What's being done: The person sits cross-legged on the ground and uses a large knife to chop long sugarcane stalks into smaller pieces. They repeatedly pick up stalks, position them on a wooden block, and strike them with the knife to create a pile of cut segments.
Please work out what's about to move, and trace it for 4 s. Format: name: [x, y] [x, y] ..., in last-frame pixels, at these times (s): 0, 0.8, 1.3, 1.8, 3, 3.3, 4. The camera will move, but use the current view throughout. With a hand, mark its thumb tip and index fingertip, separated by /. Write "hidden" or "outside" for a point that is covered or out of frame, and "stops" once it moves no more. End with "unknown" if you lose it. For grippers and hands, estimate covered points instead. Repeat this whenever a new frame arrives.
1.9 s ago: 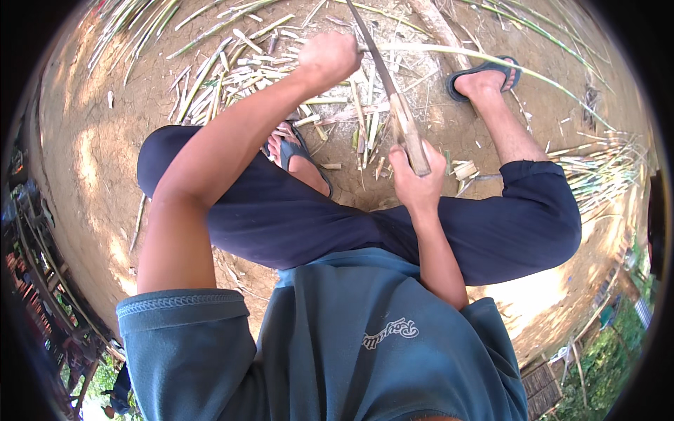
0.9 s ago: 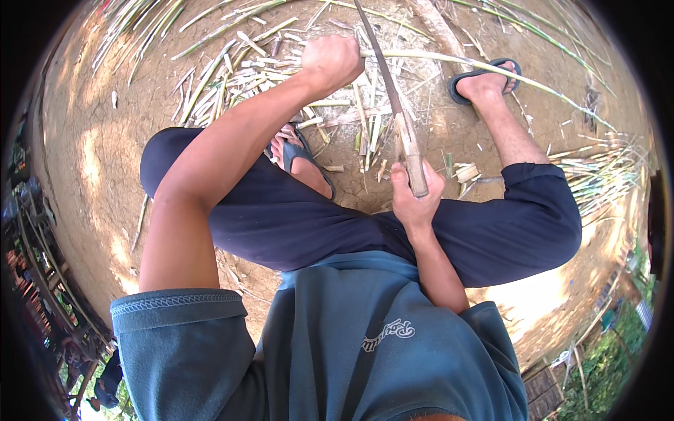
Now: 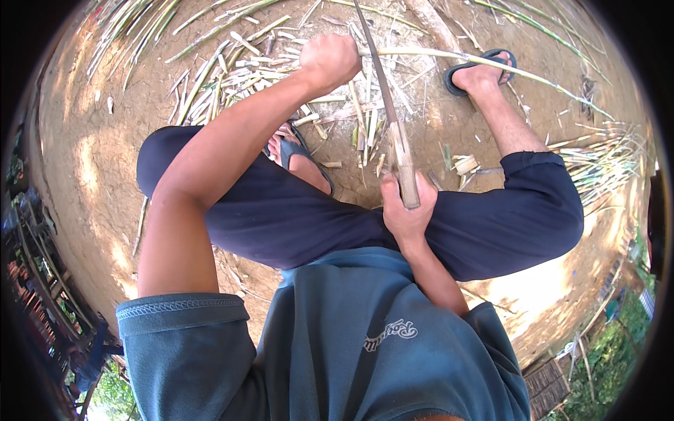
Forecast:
hand saw with wooden handle: [392, 116] [386, 86] [414, 90] [381, 114] [359, 17] stops
long pale green cane stalk: [490, 62] [489, 60] [483, 42] outside [533, 58] [522, 54] [596, 122]
left hand: [346, 55]/[340, 57] [349, 57]/[341, 58] [326, 35]/[316, 34] outside [414, 75]/[387, 65] [420, 58]/[390, 58] [339, 41]/[338, 63]
right hand: [387, 176]/[392, 182] [381, 141]/[387, 150] [402, 145]/[405, 154] [383, 175]/[394, 167] [442, 64]/[463, 55] [442, 39]/[462, 47] [612, 120]/[603, 102]

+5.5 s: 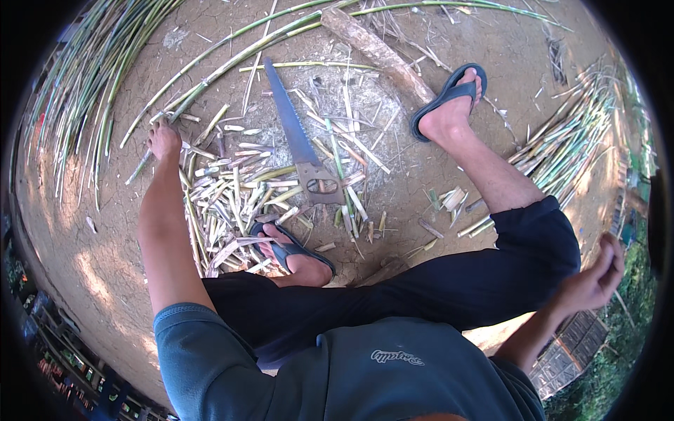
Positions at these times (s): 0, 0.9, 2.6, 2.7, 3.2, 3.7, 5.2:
hand saw with wooden handle: [300, 145] [328, 183] [347, 236] [354, 241] [364, 241] [374, 249] [343, 206]
long green cane stalk: [290, 26] [422, 69] [369, 113] [367, 115] [366, 114] [350, 140] [303, 163]
left hand: [174, 126]/[164, 119] [278, 144]/[268, 129] [285, 158]/[270, 156] [280, 163]/[266, 162] [289, 158]/[273, 157] [282, 173]/[271, 172] [281, 172]/[276, 171]
right hand: [609, 246]/[611, 236] [348, 247]/[361, 231] [371, 274]/[381, 270] [382, 275]/[388, 273] [392, 274]/[398, 273] [401, 277]/[406, 278] [382, 246]/[385, 245]

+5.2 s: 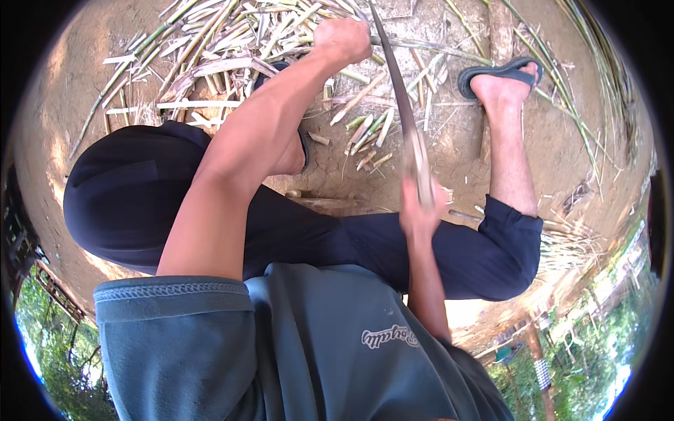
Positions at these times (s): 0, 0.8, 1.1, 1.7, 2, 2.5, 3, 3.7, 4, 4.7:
hand saw with wooden handle: [405, 114] [405, 132] [389, 99] [407, 131] [406, 132] [399, 128] [381, 145] [395, 143] [394, 134] [392, 106]
long green cane stalk: [448, 49] [445, 49] [449, 49] [462, 36] [468, 36] [484, 43] [466, 65] stops
left hand: [361, 45]/[353, 41] [361, 45]/[354, 41] [356, 47]/[348, 41] [348, 33]/[340, 29] [346, 23]/[338, 19] [338, 18]/[337, 17] [348, 53]/[339, 42] [362, 47]/[354, 47] [364, 50]/[348, 46] [366, 53]/[348, 48]
right hand: [403, 177]/[404, 178] [399, 172]/[399, 174] [385, 157]/[387, 159] [402, 190]/[401, 192] [404, 197]/[405, 196] [398, 189]/[398, 192] [379, 204]/[382, 202] [387, 199]/[388, 203] [388, 191]/[390, 195] [386, 156]/[389, 161]

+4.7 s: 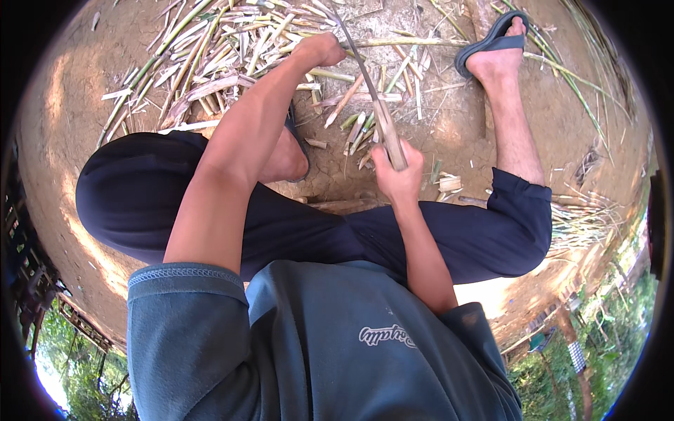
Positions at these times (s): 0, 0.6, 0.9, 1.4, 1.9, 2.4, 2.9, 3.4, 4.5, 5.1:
hand saw with wooden handle: [374, 97] [385, 131] [371, 88] [376, 65] [588, 325] [544, 347] [515, 361] [533, 332] [581, 311] [497, 233]
long green cane stalk: [448, 42] [442, 39] [444, 44] [444, 35] [531, 66] [592, 128] [608, 279] hidden hidden hidden
long slender green cane stalk: hidden hidden hidden hidden [510, 17] [510, 17] [510, 17] [510, 17] outside [498, 55]
short wooden log: [480, 29] [480, 29] [480, 29] [480, 29] [480, 29] [480, 29] [480, 29] [496, 69] [505, 63] [505, 63]
left hand: [344, 54]/[328, 53] [344, 55]/[329, 56] [346, 59]/[333, 56] [337, 52]/[324, 51] [384, 49]/[370, 37] [461, 76]/[443, 60] [586, 261]/[583, 260] [509, 69]/[505, 63] unknown
right hand: [378, 147]/[382, 152] [389, 182]/[391, 185] [376, 134]/[377, 141] [381, 110]/[385, 115] [524, 344]/[519, 332] [502, 350]/[496, 346] [483, 359]/[479, 353] [497, 338]/[490, 336] [536, 334]/[528, 325] [459, 303]/[452, 300]

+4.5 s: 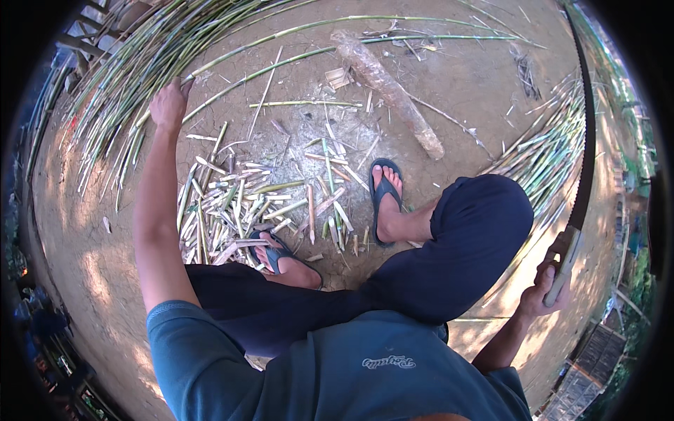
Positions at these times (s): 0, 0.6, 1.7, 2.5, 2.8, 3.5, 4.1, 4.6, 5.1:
hand saw with wooden handle: [582, 200] [382, 242] [318, 237] [329, 248] [325, 240] [312, 204] [332, 232] [337, 211] [326, 224]
long slender green cane stalk: [332, 48] [382, 90] [375, 102] [378, 107] [378, 106] [388, 109] [378, 103] [377, 99] [373, 92]
left hand: [194, 80]/[178, 84] [257, 176]/[248, 162] [266, 177]/[254, 178] [261, 182]/[256, 183] [261, 180]/[256, 180] [281, 183]/[277, 182] [269, 176]/[263, 176] [289, 177]/[282, 173] [283, 174]/[272, 177]
right hand: [553, 265]/[548, 263] [410, 301]/[418, 302] [343, 272]/[351, 272] [351, 288]/[355, 287] [351, 280]/[356, 282] [333, 236]/[340, 239] [358, 272]/[364, 275] [359, 251]/[361, 250] [350, 264]/[353, 263]

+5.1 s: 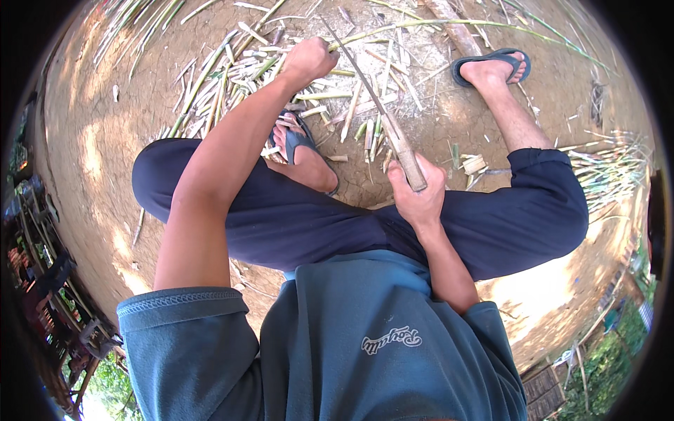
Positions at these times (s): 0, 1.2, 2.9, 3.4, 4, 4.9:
hand saw with wooden handle: [380, 109] [375, 98] [387, 119] [395, 125] [430, 113] [413, 132]
long slender green cane stalk: [458, 21] [453, 21] [463, 21] [454, 15] [469, 28] [479, 57]
left hand: [337, 55]/[321, 57] [331, 52]/[323, 56] [319, 49]/[313, 52] [329, 39]/[307, 39] [331, 44]/[328, 61] [365, 65]/[347, 61]
right hand: [393, 166]/[395, 167] [394, 158]/[398, 160] [402, 180]/[406, 186] [416, 192]/[422, 201] [438, 187]/[442, 193] [418, 200]/[422, 207]

